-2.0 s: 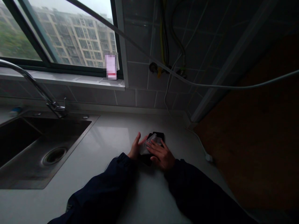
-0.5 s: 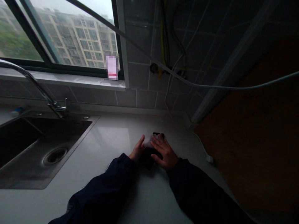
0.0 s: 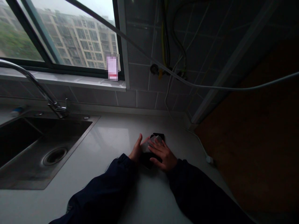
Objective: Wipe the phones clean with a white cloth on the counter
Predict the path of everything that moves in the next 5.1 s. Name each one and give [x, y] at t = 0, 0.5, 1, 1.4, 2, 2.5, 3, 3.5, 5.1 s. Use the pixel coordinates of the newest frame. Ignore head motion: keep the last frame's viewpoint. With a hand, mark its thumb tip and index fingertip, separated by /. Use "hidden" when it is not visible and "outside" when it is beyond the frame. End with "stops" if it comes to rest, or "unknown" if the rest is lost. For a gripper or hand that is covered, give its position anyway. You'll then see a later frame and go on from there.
phone with lilac back: [149, 153] [149, 154] [151, 156] [150, 156] [148, 154] [148, 154] [147, 147] [147, 142] [144, 136]
white cloth: [150, 144] [151, 142] [155, 142] [153, 142] [151, 144] [151, 144] [149, 145] [149, 146] [160, 151]
left hand: [142, 134]/[153, 136] [143, 134]/[155, 136] [146, 137]/[159, 140] [146, 136]/[159, 141] [142, 135]/[157, 139] [141, 134]/[157, 139] [135, 132]/[152, 133] [135, 132]/[148, 131] [140, 132]/[147, 130]
right hand: [151, 159]/[147, 147] [151, 157]/[149, 143] [152, 155]/[151, 140] [151, 158]/[150, 141] [150, 159]/[147, 146] [151, 160]/[147, 147] [151, 159]/[147, 149] [154, 156]/[148, 146] [162, 143]/[161, 143]

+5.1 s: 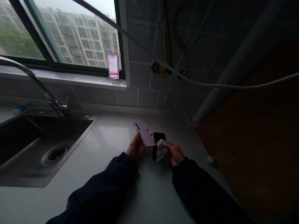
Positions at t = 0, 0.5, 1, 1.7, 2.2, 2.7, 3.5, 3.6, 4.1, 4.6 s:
phone with lilac back: [145, 135] hidden hidden [154, 153] [153, 153] [153, 150] [150, 140] [148, 138] [155, 152] [152, 144]
white cloth: [161, 150] [153, 135] [152, 135] [155, 136] [157, 134] [151, 141] [151, 142] [152, 144] [159, 139] [155, 140]
right hand: [162, 142]/[161, 143] [153, 159]/[157, 137] [153, 162]/[153, 139] [154, 159]/[157, 138] [155, 156]/[159, 137] [153, 162]/[154, 141] [155, 155]/[151, 142] [159, 152]/[152, 145] [156, 156]/[157, 136] [158, 152]/[152, 142]

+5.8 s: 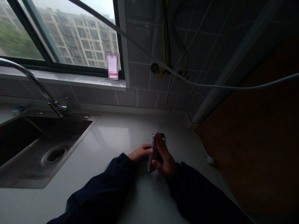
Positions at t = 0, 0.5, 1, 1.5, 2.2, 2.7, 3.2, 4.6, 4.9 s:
phone with lilac back: [153, 154] [148, 140] [154, 154] [153, 155] [151, 157] [151, 154] [153, 152] [147, 139] [144, 138]
white cloth: [156, 136] [151, 145] [157, 133] [158, 137] [158, 139] [158, 137] [153, 136] [157, 167] [159, 161]
left hand: [153, 151]/[157, 152] [146, 137]/[152, 135] [152, 150]/[157, 151] [152, 148]/[158, 154] [153, 148]/[159, 158] [151, 146]/[158, 154] [151, 146]/[157, 149] [139, 131]/[151, 132] [145, 134]/[144, 130]
right hand: [153, 162]/[157, 138] [155, 159]/[151, 146] [155, 156]/[157, 137] [158, 150]/[159, 135] [161, 150]/[159, 136] [158, 151]/[160, 135] [154, 155]/[154, 139] [152, 153]/[156, 160] [156, 148]/[159, 155]

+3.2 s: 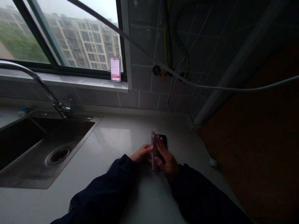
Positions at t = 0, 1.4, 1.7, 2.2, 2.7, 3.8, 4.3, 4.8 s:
phone with lilac back: [155, 154] [149, 140] [146, 139] [142, 140] [144, 141] [144, 141] stops
white cloth: [155, 138] [159, 169] [161, 163] [166, 156] [164, 157] [166, 155] [167, 157] [168, 158]
left hand: [153, 148]/[159, 150] [141, 132]/[153, 133] [147, 135]/[146, 132] [145, 137]/[139, 130] [149, 146]/[140, 130] [149, 145]/[140, 133] [161, 148]/[158, 138] [151, 141]/[150, 136]
right hand: [156, 157]/[156, 140] [154, 155]/[158, 161] [158, 149]/[161, 157] [166, 141]/[164, 141] [164, 143]/[163, 140] [167, 141]/[163, 143] unknown

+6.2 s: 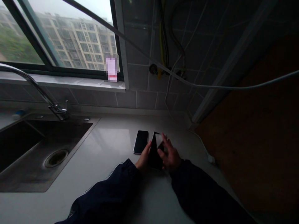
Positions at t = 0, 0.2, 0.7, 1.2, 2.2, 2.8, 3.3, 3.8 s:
black phone: [156, 151] [157, 151] [159, 155] [159, 154] [159, 156] [156, 151] [159, 156] [157, 154]
white cloth: hidden [157, 144] [160, 138] [159, 144] [160, 143] [152, 152] [158, 141] [159, 138]
left hand: [152, 140]/[163, 142] [152, 140]/[162, 140] [154, 142]/[165, 146] [154, 142]/[164, 142] [154, 142]/[163, 143] [146, 138]/[162, 147] [152, 142]/[166, 150] [151, 140]/[167, 147]

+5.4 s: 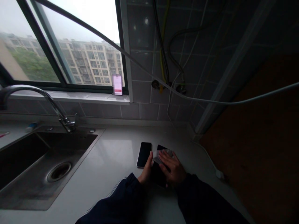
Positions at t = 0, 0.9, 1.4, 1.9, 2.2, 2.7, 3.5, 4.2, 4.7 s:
right hand: [161, 165]/[157, 156] [159, 169]/[155, 156] [158, 170]/[156, 156] [158, 170]/[156, 155] [158, 170]/[155, 156] [162, 164]/[158, 153] stops

